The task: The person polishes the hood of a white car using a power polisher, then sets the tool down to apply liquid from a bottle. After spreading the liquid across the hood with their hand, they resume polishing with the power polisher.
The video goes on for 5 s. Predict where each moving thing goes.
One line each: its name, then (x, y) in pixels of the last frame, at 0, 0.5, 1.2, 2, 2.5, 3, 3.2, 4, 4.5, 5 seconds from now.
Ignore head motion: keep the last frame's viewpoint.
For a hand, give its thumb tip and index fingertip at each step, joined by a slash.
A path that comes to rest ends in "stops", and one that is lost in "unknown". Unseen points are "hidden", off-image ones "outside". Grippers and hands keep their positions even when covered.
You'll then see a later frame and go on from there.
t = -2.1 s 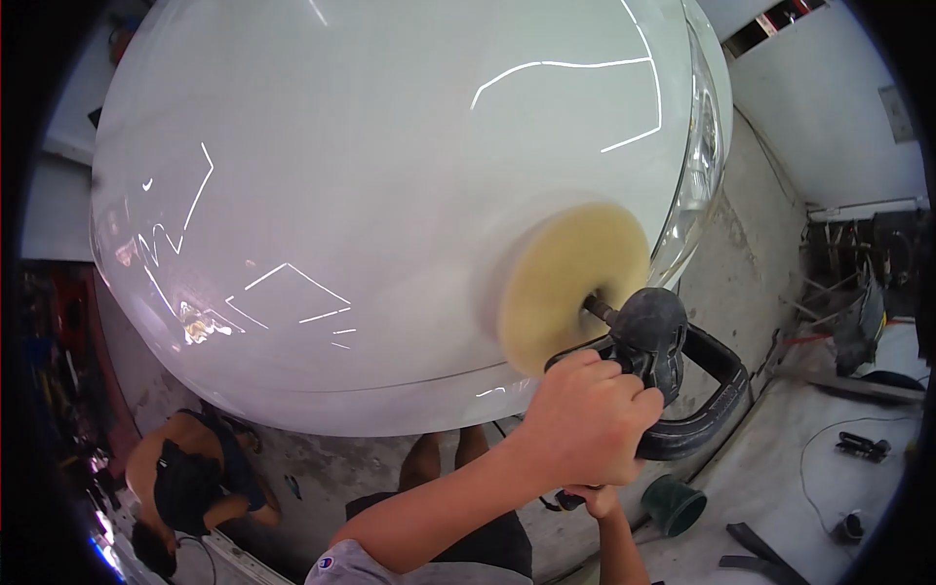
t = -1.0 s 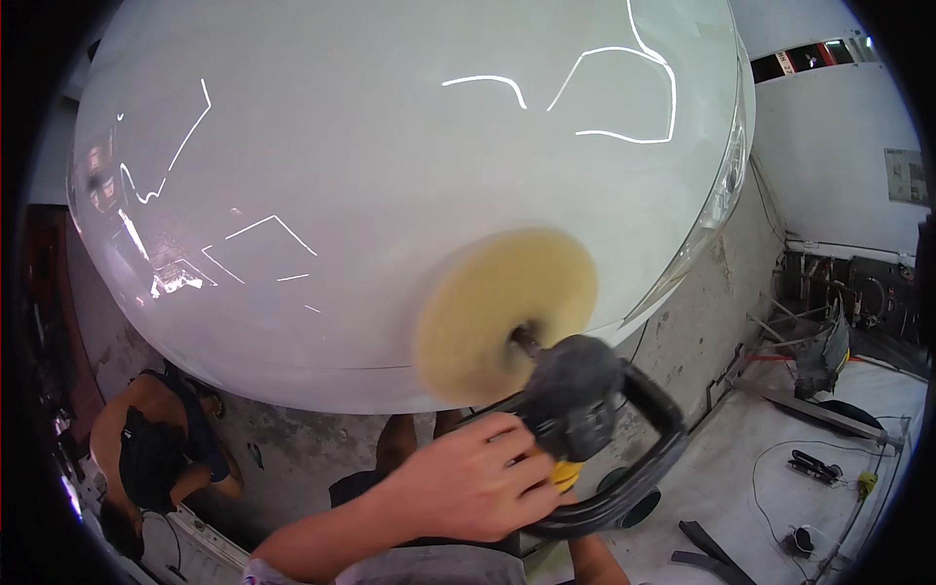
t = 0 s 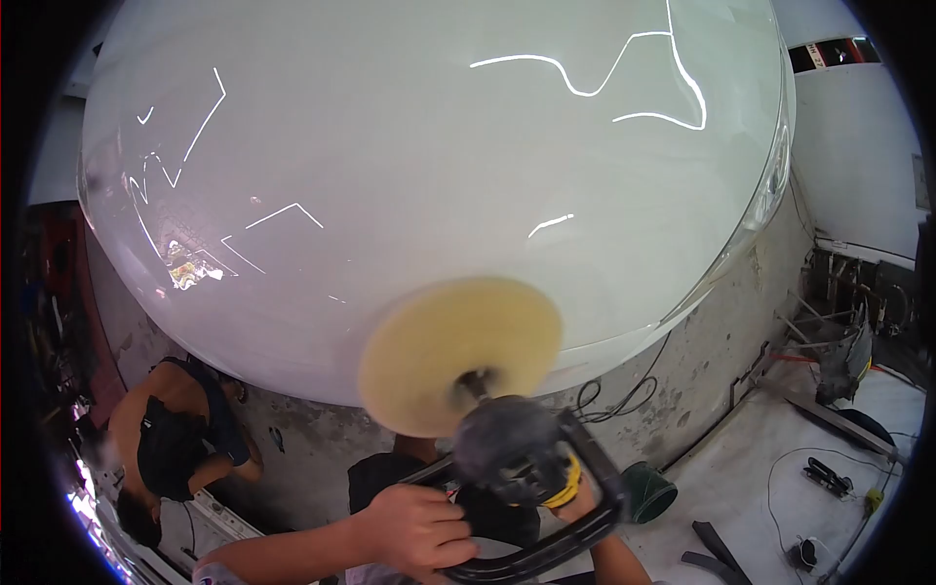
yellow and black power polisher: (509, 450) (477, 430) (637, 371) (442, 438) (383, 451) (490, 429) (459, 427) (612, 349) (672, 299) (725, 270)
left hand: (468, 558)/(452, 545) (436, 560)/(428, 544) (669, 478)/(684, 458) (481, 545)/(464, 539) (399, 563)/(375, 555) (459, 559)/(469, 546) (458, 562)/(452, 556) (626, 505)/(632, 474) (757, 377)/(748, 340) (808, 315)/(798, 282)
right hand: (542, 497)/(541, 479) (499, 488)/(501, 459) (455, 481)/(463, 451) (414, 481)/(419, 458) (419, 490)/(418, 467) (485, 485)/(490, 465) (490, 490)/(493, 472) (550, 479)/(559, 455) (622, 448)/(631, 424) (664, 413)/(672, 401)

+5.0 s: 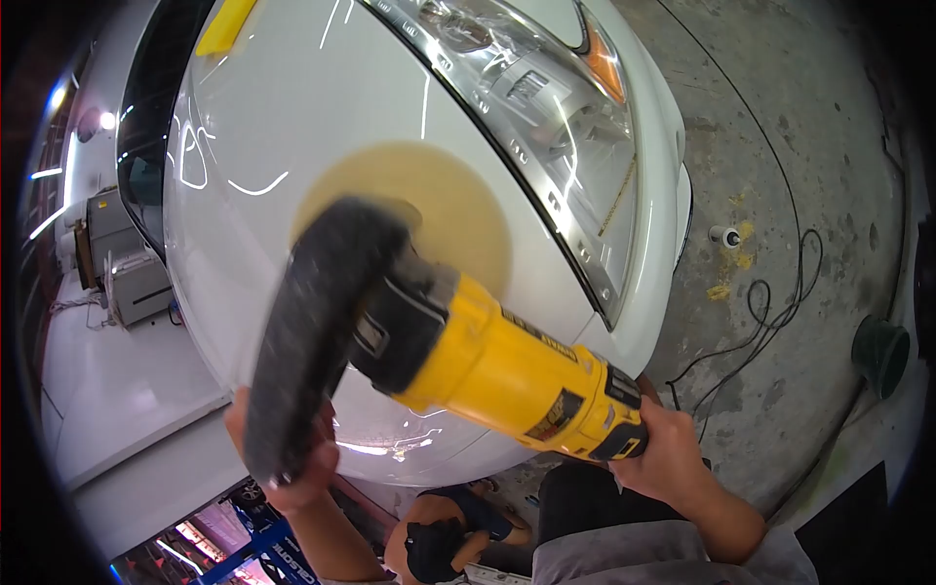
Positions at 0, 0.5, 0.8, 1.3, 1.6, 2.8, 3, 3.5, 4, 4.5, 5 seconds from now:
yellow and black power polisher: (439, 344) (452, 323) (350, 195) (248, 77) (251, 57) (378, 289) (427, 318) (523, 384) (539, 364) (460, 185) (582, 360)
left hand: (330, 456)/(318, 435) (328, 442)/(309, 418) (179, 296)/(174, 287) (114, 142)/(118, 150) (118, 108)/(124, 113) (155, 220)/(160, 223) (189, 253)/(193, 251) (397, 435)/(376, 425) (388, 443)/(368, 386) (120, 76)/(169, 126) (430, 451)/(400, 374)
right hand: (605, 443)/(624, 419) (619, 429)/(640, 398) (603, 442)/(589, 331) (470, 274)/(426, 149) (410, 210)/(396, 124) (561, 491)/(559, 396) (581, 498)/(585, 420) (611, 502)/(617, 449) (637, 497)/(631, 446) (593, 460)/(579, 366) (616, 499)/(612, 443)

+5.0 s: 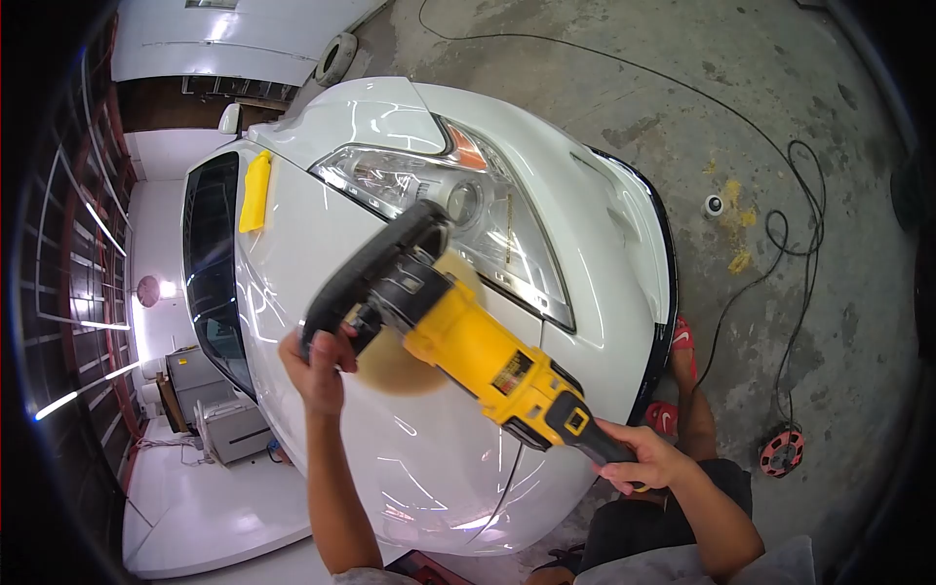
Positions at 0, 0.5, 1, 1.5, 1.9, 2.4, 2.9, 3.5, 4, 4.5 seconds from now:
yellow and black power polisher: (450, 329) (529, 407) (479, 434) (485, 400) (492, 418) (361, 298) (421, 353) (283, 237) (277, 278) (283, 297)
left hand: (317, 337)/(345, 347) (443, 461)/(429, 446) (393, 489)/(394, 464) (416, 494)/(410, 481) (424, 520)/(417, 520) (307, 397)/(331, 403) (349, 466)/(363, 481) (230, 290)/(259, 294) (237, 342)/(263, 346) (239, 392)/(265, 409)
right hand: (604, 473)/(585, 420) (643, 504)/(630, 469) (636, 507)/(622, 472) (681, 466)/(687, 447) (695, 439)/(696, 426) (613, 265)/(610, 249) (631, 301)/(620, 284) (428, 133)/(429, 125) (392, 153)/(389, 146) (399, 186)/(393, 178)

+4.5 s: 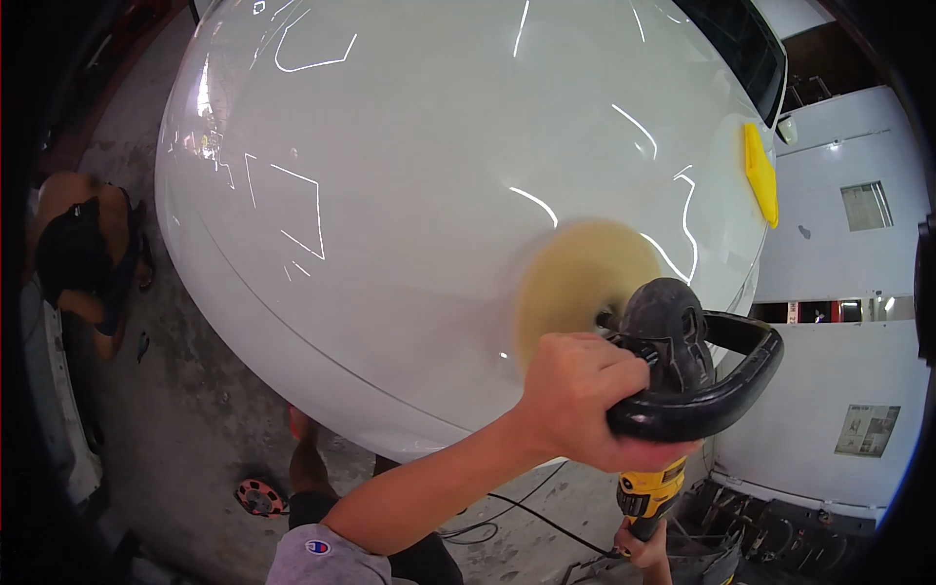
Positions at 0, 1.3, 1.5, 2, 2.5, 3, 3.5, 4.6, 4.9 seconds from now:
yellow and black power polisher: (665, 366) (442, 484) (520, 472) (383, 476) (520, 437) (698, 333) (723, 311) (726, 332) (730, 347)
left hand: (681, 429)/(622, 407) (376, 575)/(363, 528) (455, 567)/(428, 521) (363, 511)/(345, 516) (527, 493)/(476, 453) (796, 164)/(727, 181) (807, 157)/(753, 166) (808, 196)/(754, 204) (813, 223)/(762, 225)
right hand: (619, 532)/(624, 529) (485, 568)/(491, 560) (504, 574)/(517, 554) (415, 561)/(425, 550) (492, 558)/(502, 524) (637, 491)/(623, 458) (665, 460)/(649, 431) (665, 476)/(652, 441) (666, 482)/(653, 447)

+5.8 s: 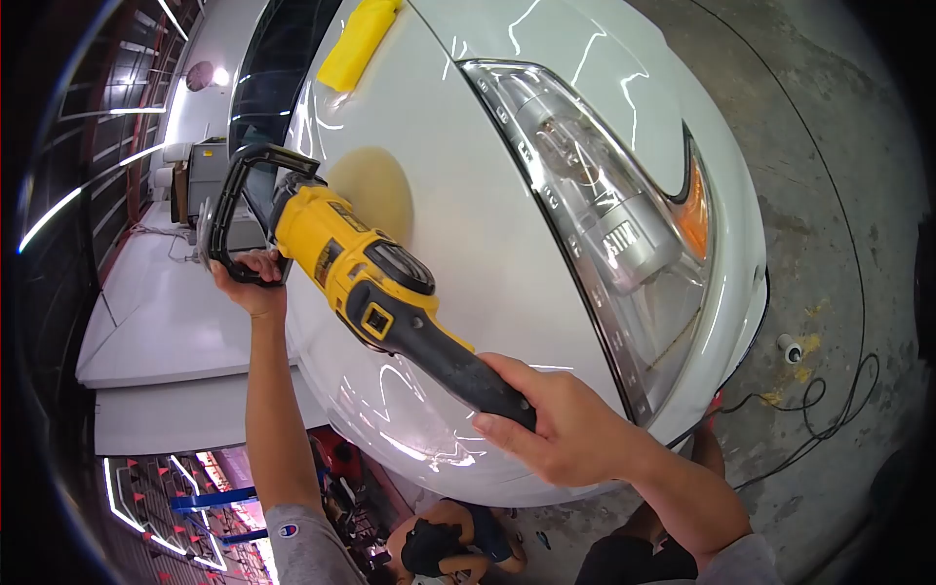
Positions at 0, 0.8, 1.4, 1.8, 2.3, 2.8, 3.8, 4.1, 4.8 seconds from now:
yellow and black power polisher: (333, 252) (397, 382) (322, 193) (385, 302) (359, 236) (393, 319) (409, 220) (406, 334) (472, 475)
left hand: (208, 262)/(253, 271) (268, 428)/(315, 416) (205, 240)/(246, 249) (241, 360)/(291, 356) (221, 295)/(270, 298) (243, 379)/(294, 377) (238, 245)/(296, 251) (249, 341)/(303, 335) (360, 521)/(390, 491)
right hand: (485, 422)/(481, 370) (590, 508)/(576, 456) (462, 307)/(478, 304) (607, 431)/(584, 378) (574, 406)/(558, 348) (633, 463)/(606, 413) (626, 461)/(623, 391) (582, 511)/(585, 451) (596, 562)/(599, 529)

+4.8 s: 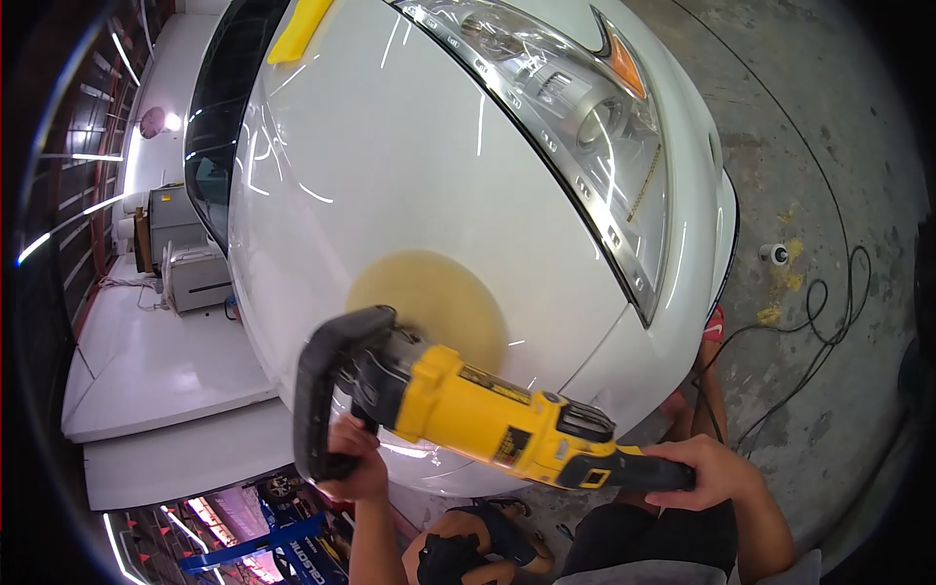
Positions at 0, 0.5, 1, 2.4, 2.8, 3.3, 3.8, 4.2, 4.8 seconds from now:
yellow and black power polisher: (453, 407) (421, 278) (481, 214) (563, 459) (596, 357) (571, 302) (374, 40) (310, 38) (503, 255)
left hand: (316, 494)/(355, 453) (233, 348)/(293, 330) (226, 192)/(293, 216) (493, 562)/(473, 535) (469, 517)/(439, 495) (414, 464)/(386, 455) (214, 57)/(273, 84) (205, 69)/(259, 78) (314, 465)/(333, 446)
right hand: (651, 502)/(641, 456) (672, 453)/(660, 393) (649, 453)/(644, 410) (685, 510)/(689, 491) (723, 480)/(738, 472) (740, 459)/(747, 446) (739, 181)/(748, 176) (612, 38)/(624, 30) (779, 396)/(780, 367)

